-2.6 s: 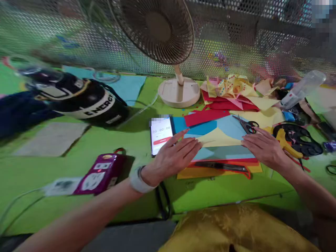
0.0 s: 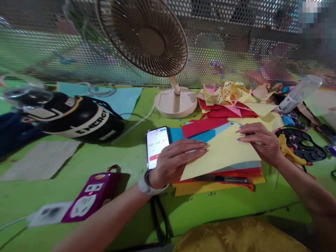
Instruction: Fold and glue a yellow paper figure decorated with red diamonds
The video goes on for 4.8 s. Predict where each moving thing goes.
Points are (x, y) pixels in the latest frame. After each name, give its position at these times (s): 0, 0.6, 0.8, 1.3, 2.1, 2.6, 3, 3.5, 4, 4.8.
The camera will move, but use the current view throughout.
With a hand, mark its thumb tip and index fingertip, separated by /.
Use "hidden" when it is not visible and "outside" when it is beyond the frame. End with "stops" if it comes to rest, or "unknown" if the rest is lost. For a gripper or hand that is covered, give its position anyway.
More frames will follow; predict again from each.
yellow folded paper: (223, 150) (222, 154) (221, 147) (220, 142) stops
left hand: (199, 158)/(203, 151) (203, 174)/(207, 169) (204, 166)/(205, 166) (204, 150)/(202, 148) (219, 184)/(221, 154) (219, 183)/(221, 153) (213, 177)/(214, 149) (206, 166)/(207, 145) (203, 151)/(200, 148) (202, 150)/(200, 151)
right hand: (244, 138)/(238, 142) (240, 156)/(231, 151) (237, 158)/(232, 155) (229, 143)/(233, 146) (229, 143)/(232, 143) (232, 145)/(224, 140) (225, 170)/(216, 153) stops

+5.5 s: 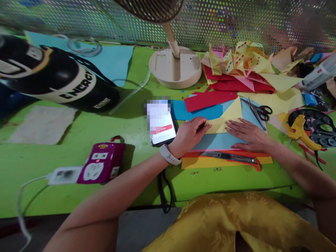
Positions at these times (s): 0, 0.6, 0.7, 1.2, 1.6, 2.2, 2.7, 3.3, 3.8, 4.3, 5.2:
orange utility knife: (232, 157) (232, 157) (232, 157) (232, 157) (232, 157) (232, 157) (232, 157) (232, 157) (230, 160) (253, 121) (256, 137)
left hand: (210, 125)/(206, 128) (210, 125)/(208, 126) (210, 125)/(208, 126) (208, 124)/(205, 122) (224, 156)/(228, 129) (218, 156)/(224, 131) (204, 157)/(213, 132) (207, 149)/(216, 128) (218, 154)/(225, 131) (218, 164)/(225, 135) unknown
right hand: (233, 147)/(224, 128) (232, 147)/(224, 128) (233, 147)/(224, 129) (232, 147)/(224, 129) (231, 147)/(223, 130) (245, 149)/(239, 129) (244, 146)/(238, 129) (248, 146)/(243, 128) (245, 163)/(239, 157) (265, 127)/(259, 119) (267, 141)/(258, 132)

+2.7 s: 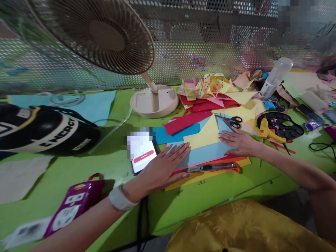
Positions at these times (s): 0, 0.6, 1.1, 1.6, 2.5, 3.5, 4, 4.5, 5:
orange utility knife: (215, 167) (215, 167) (214, 171) (229, 130) (233, 143) (228, 144) (224, 145) (221, 147) (218, 147)
left hand: (187, 175)/(193, 148) (189, 165)/(195, 144) (201, 168)/(205, 145) (203, 178)/(203, 148) unknown
right hand: (225, 155)/(217, 140) (226, 153)/(220, 138) (228, 170)/(222, 165) (239, 133)/(233, 127) (243, 144)/(234, 139) (237, 147)/(227, 140) (232, 149)/(222, 141) (232, 150)/(221, 143) (227, 150)/(216, 144)

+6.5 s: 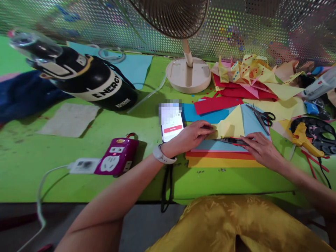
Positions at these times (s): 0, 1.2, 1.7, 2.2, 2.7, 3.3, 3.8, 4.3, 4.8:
yellow folded paper: (232, 125) (232, 126) (230, 126) (228, 127) (233, 124) (227, 132) (227, 131) (229, 127) (228, 131)
orange utility knife: (236, 142) (225, 152) (235, 162) stops
yellow paper strip: hidden hidden hidden (231, 119) (265, 110) stops
left hand: (206, 133)/(216, 133) (207, 134)/(215, 134) (214, 138)/(215, 124) (214, 133)/(210, 112) (216, 141)/(221, 130) (216, 145)/(221, 128) (218, 137)/(217, 139) (217, 128)/(212, 122) (219, 136)/(216, 128)
right hand: (246, 146)/(238, 138) (240, 153)/(231, 148) (236, 131)/(237, 121) (246, 117)/(246, 114) (256, 117)/(254, 113) (234, 126)/(235, 116) (250, 128)/(250, 116) (246, 132)/(244, 118) (239, 139)/(235, 141)

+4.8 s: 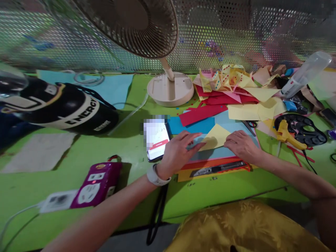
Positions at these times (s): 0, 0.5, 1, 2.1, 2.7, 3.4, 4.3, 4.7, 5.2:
left hand: (206, 144)/(203, 136) (213, 145)/(213, 147) (205, 143)/(200, 146) (225, 174)/(224, 142) (226, 175)/(224, 141) (211, 179)/(207, 146) (224, 146)/(213, 148) (225, 146)/(209, 151) (206, 150)/(188, 156)
right hand: (228, 143)/(225, 146) (224, 145)/(226, 146) (225, 143)/(228, 144) (234, 139)/(238, 141) (219, 169)/(217, 140) (237, 161)/(234, 134) (222, 144)/(231, 145) (221, 148)/(234, 144) (240, 144)/(251, 141)

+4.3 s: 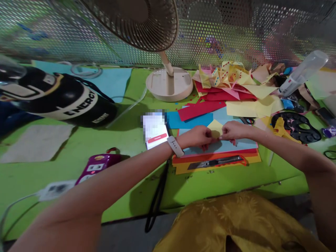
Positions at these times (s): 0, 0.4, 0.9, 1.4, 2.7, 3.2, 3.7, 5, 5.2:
left hand: (221, 141)/(211, 144) (222, 142)/(206, 147) (203, 145)/(186, 150) (202, 143)/(201, 141) (201, 136)/(208, 133) (221, 154)/(217, 133) (220, 154)/(219, 134) (201, 156)/(202, 138) (205, 146)/(202, 138)
right hand: (220, 140)/(228, 141) (218, 144)/(231, 140) (237, 140)/(248, 138) (228, 140)/(227, 139) (224, 132)/(226, 134) (224, 132)/(226, 133) (232, 129)/(234, 131) (232, 144)/(229, 128) (221, 135)/(228, 136)

